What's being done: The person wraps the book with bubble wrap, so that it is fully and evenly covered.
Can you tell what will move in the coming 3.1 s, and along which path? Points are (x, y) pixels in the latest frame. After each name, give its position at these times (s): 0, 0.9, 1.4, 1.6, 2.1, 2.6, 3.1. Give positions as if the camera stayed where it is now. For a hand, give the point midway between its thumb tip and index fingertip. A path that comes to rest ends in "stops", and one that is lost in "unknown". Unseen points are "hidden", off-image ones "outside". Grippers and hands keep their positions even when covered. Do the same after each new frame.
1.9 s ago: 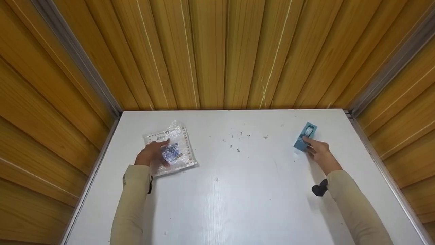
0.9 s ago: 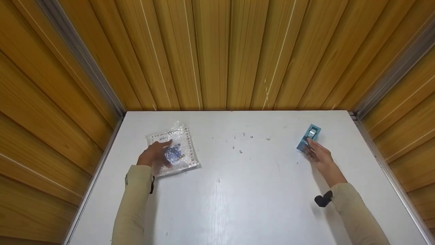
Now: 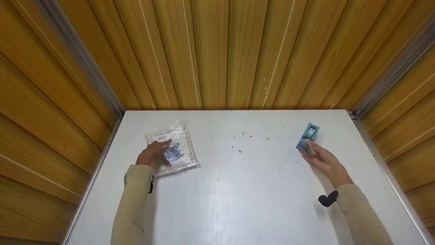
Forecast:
right hand: (312, 144) (306, 145) (308, 144) (309, 145) (309, 145) (307, 149) (306, 151)

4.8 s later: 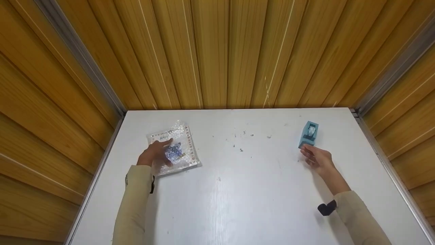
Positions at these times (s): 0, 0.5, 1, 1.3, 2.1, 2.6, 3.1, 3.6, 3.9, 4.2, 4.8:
right hand: (308, 147) (313, 141) (316, 141) (313, 147) (312, 152) (313, 151) (315, 154) (312, 153) (308, 150) (310, 151) (318, 160)

